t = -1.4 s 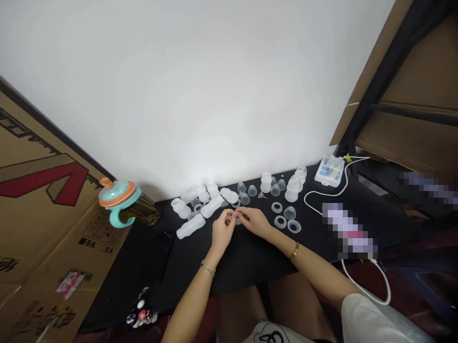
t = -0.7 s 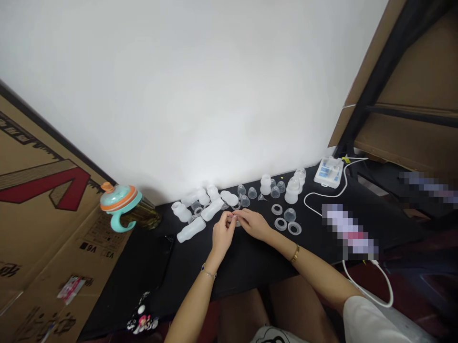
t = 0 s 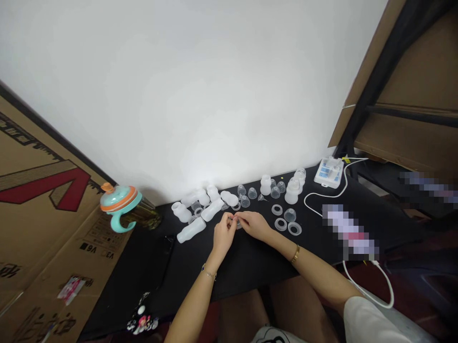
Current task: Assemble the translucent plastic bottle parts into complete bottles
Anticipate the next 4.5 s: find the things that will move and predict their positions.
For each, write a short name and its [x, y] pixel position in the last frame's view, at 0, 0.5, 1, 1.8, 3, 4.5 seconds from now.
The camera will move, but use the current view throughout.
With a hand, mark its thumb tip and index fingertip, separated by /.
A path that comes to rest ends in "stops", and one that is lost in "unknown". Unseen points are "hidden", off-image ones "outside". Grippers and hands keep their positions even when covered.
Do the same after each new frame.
right hand: [240, 218]/[235, 221] [239, 220]/[234, 216] [238, 220]/[234, 219] [240, 222]/[234, 218] [240, 219]/[234, 217] [239, 217]/[236, 209]

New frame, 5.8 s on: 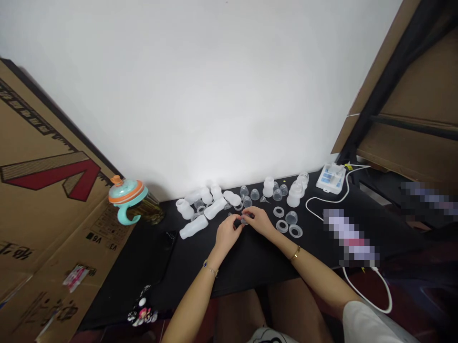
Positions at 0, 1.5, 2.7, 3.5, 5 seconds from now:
translucent white bottle body: [215, 208] [217, 207] [215, 205] [233, 214] [238, 217]
left hand: [241, 224]/[242, 220] [221, 211]/[221, 205] [219, 210]/[214, 199] [236, 218]/[231, 208] [241, 223]/[237, 212]
right hand: [245, 216]/[242, 214] [247, 206]/[243, 206] [252, 213]/[248, 214] [250, 215]/[247, 215] [255, 218]/[247, 210]

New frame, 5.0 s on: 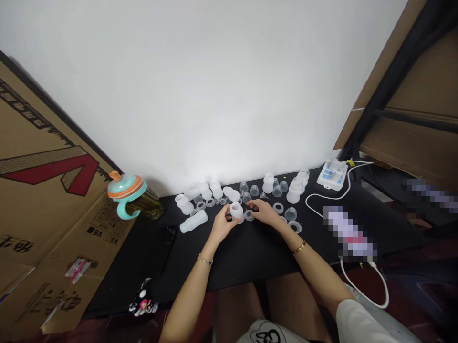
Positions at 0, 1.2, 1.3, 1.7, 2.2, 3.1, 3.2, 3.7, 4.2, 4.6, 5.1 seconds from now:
translucent screw collar ring: [249, 215] [251, 214] [251, 214] [251, 213] [250, 214] [248, 197] [249, 195] [241, 206] stops
clear silicone nipple: [249, 213] [251, 211] [251, 212] [251, 211] [250, 212] [250, 196] [250, 195] [242, 203] stops
right hand: [254, 214]/[246, 206] [252, 210]/[250, 211] [252, 210]/[250, 211] [253, 212]/[249, 209] [252, 215]/[249, 210] [252, 196]/[252, 196] [253, 196]/[252, 195] [246, 208]/[244, 201] [244, 210]/[240, 203] [245, 210]/[239, 203] [241, 214]/[237, 202]

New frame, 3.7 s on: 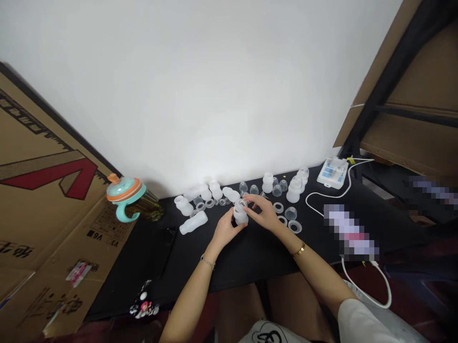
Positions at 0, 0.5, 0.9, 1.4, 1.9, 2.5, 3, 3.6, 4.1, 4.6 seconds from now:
right hand: [245, 208]/[243, 201] [243, 211]/[239, 203] [244, 210]/[238, 203] [240, 215]/[236, 202] stops

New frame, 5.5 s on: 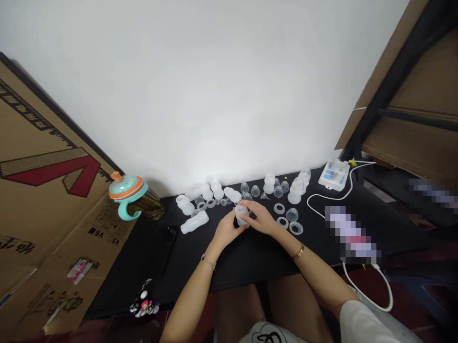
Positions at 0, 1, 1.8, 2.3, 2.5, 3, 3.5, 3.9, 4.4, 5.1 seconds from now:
right hand: [241, 216]/[237, 204] [241, 216]/[238, 202] [241, 217]/[237, 204] [241, 216]/[237, 204] [241, 216]/[237, 204] [241, 217]/[237, 204] [241, 215]/[238, 202] [243, 209]/[241, 198] [247, 203]/[244, 196] [246, 205]/[245, 197]

